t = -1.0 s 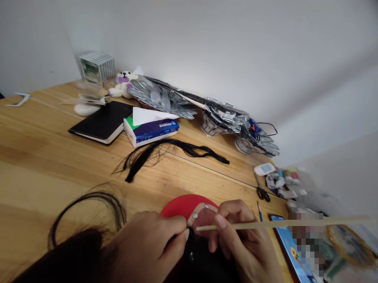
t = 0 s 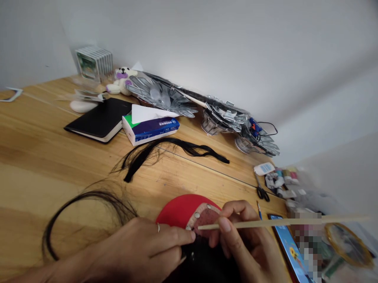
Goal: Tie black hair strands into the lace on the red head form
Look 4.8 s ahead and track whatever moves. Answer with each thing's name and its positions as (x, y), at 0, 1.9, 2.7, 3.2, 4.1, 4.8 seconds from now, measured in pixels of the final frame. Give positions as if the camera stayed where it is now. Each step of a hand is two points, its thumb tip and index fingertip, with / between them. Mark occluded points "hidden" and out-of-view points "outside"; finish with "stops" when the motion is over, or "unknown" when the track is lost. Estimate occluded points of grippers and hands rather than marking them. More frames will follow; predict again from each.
long wooden ventilating needle: (283, 222) (296, 245) (295, 250) (293, 250) (273, 225) (294, 235)
bunch of long black hair: (76, 199) hidden (61, 265) (59, 266) (52, 274) (38, 270)
right hand: (219, 214)/(215, 221) (218, 224)/(220, 246) (218, 223)/(217, 246) (217, 224)/(214, 245) (221, 215)/(219, 233) (227, 216)/(228, 244)

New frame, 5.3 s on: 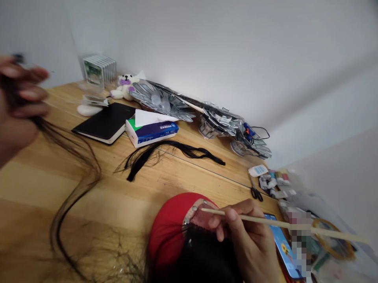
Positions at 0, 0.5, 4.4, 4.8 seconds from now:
long wooden ventilating needle: (283, 225) (307, 223) hidden (264, 231)
bunch of long black hair: (63, 221) (61, 198) hidden (86, 192)
right hand: (225, 203)/(224, 220) (245, 192)/(245, 211) unknown

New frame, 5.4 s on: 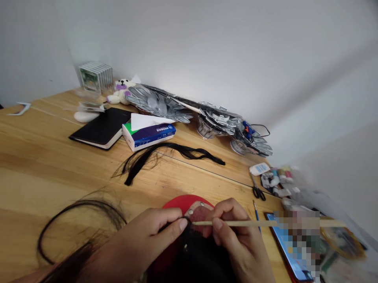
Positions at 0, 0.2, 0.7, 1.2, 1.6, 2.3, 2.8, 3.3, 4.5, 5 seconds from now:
long wooden ventilating needle: (269, 223) (267, 222) (259, 216) (258, 214) (257, 214) (267, 228) (265, 228) (260, 238) (267, 253) (266, 241)
bunch of long black hair: (72, 263) (76, 266) (78, 267) (79, 201) (83, 199) (76, 202) (74, 203) hidden (62, 210) (63, 209)
left hand: (189, 220)/(195, 235) (183, 219)/(189, 233) (173, 226)/(174, 242) (156, 241)/(173, 252) (166, 245)/(169, 259) (173, 221)/(166, 243) (181, 209)/(176, 229) unknown
right hand: (212, 212)/(211, 226) (212, 210)/(211, 225) (212, 207)/(211, 217) (213, 205)/(209, 213) (213, 207)/(210, 215) (214, 216)/(214, 227) (215, 216)/(215, 226) (208, 219)/(207, 227) (202, 229)/(200, 242) (205, 221)/(205, 234)

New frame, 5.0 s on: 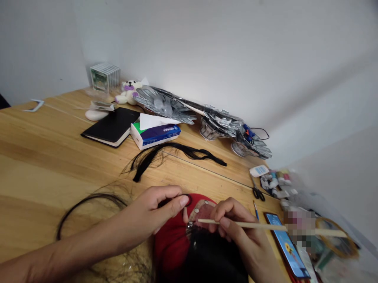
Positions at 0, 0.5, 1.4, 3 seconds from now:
long wooden ventilating needle: (272, 227) (269, 230) (255, 213) (315, 261)
bunch of long black hair: (92, 197) (92, 196) (93, 195) outside
left hand: (191, 197)/(185, 219) (188, 196)/(180, 216) (190, 214)/(186, 234) (148, 220)/(162, 210)
right hand: (216, 211)/(215, 225) (215, 215)/(211, 230) (217, 202)/(213, 212) (235, 210)/(232, 217)

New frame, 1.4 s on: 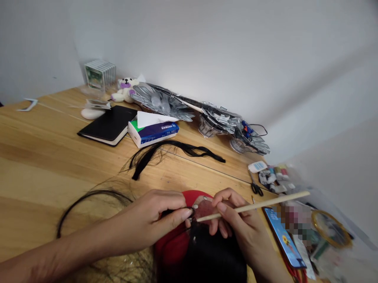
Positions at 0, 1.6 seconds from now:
long wooden ventilating needle: (253, 207) (310, 251)
bunch of long black hair: (92, 193) outside
left hand: (189, 210)/(186, 230) (148, 217)/(161, 207)
right hand: (215, 197)/(212, 207) (233, 205)/(230, 211)

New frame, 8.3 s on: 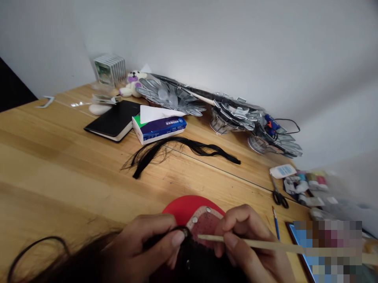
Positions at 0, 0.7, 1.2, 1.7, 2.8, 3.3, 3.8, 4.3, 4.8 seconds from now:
long wooden ventilating needle: (286, 248) (301, 243) (295, 237) (288, 232) hidden hidden (283, 246) (289, 252) (287, 251)
bunch of long black hair: (83, 261) (96, 276) (108, 282) outside (83, 256) (85, 258) (76, 276) outside (67, 282)
left hand: (178, 227)/(170, 257) (183, 228)/(178, 251) (177, 234)/(175, 250) (176, 245)/(174, 262) (173, 228)/(182, 255) (173, 228)/(178, 254) (170, 232)/(179, 253) (168, 229)/(179, 250) (168, 225)/(178, 247)
right hand: (223, 221)/(219, 237) (218, 221)/(218, 233) (216, 217)/(219, 228) (217, 213)/(219, 223) unknown

